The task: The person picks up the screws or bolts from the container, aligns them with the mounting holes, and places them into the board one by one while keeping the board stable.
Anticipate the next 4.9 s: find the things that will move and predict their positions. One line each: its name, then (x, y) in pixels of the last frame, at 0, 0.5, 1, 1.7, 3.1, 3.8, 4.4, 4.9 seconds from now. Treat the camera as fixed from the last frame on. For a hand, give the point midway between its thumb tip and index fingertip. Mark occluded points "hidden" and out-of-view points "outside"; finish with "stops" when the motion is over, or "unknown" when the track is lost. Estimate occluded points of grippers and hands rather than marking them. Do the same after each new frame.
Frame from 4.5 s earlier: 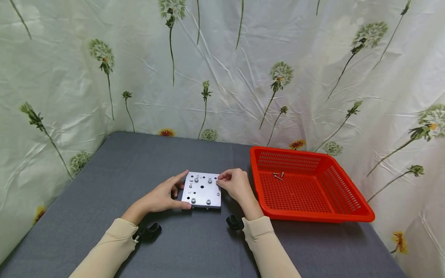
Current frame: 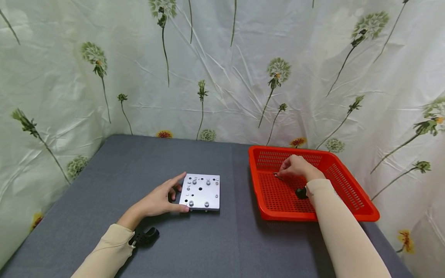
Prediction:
long thin silver screw: hidden hidden hidden hidden (276, 157) (263, 138) (211, 149) (209, 163)
right hand: (278, 176) (277, 178) (276, 178) (274, 178) (275, 156) (262, 136) (211, 145) (207, 159)

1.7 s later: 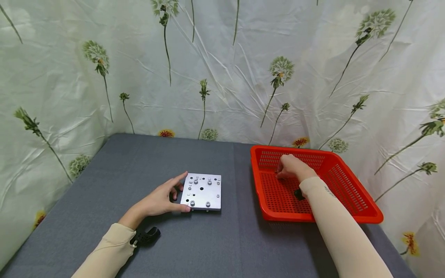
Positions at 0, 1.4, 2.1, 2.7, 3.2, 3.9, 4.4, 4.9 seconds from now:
long thin silver screw: hidden (278, 157) (265, 137) (214, 148) (211, 162) (216, 176) hidden hidden
right hand: (277, 178) (277, 156) (265, 136) (213, 145) (209, 159) (214, 171) (213, 176) (213, 179)

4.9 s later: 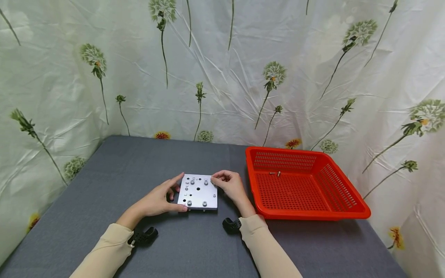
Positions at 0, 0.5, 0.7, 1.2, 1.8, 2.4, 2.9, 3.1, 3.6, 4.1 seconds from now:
right hand: (209, 179) (210, 180) (209, 179) (209, 177) (203, 167) (192, 143) (226, 126) (245, 126) (268, 138) (272, 162)

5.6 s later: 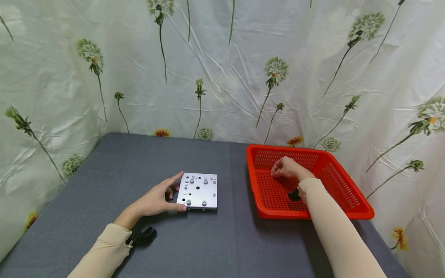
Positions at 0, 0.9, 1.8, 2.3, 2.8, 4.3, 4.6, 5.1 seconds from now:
thin silver screw: hidden (269, 164) (255, 148) (233, 153) (203, 170) (190, 191) stops
right hand: (271, 176) (268, 165) (255, 147) (232, 152) (201, 171) (188, 193) stops

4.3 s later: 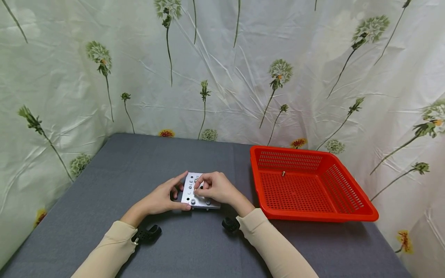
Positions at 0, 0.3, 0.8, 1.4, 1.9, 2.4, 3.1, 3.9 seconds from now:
right hand: (193, 192) (193, 193) (192, 194) (193, 193) (192, 191) (191, 183) (239, 148) (283, 148)

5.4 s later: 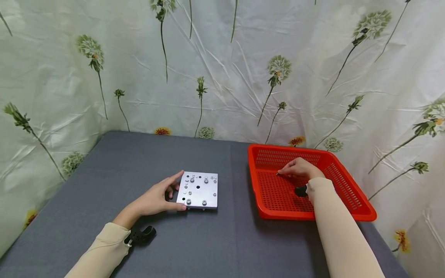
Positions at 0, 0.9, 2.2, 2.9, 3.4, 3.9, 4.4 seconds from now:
short thick silver bolt: (278, 174) (274, 175) (268, 176) (262, 164) (259, 157) (239, 158) (205, 173)
right hand: (281, 176) (276, 177) (271, 177) (263, 166) (257, 158) (237, 161) (204, 177)

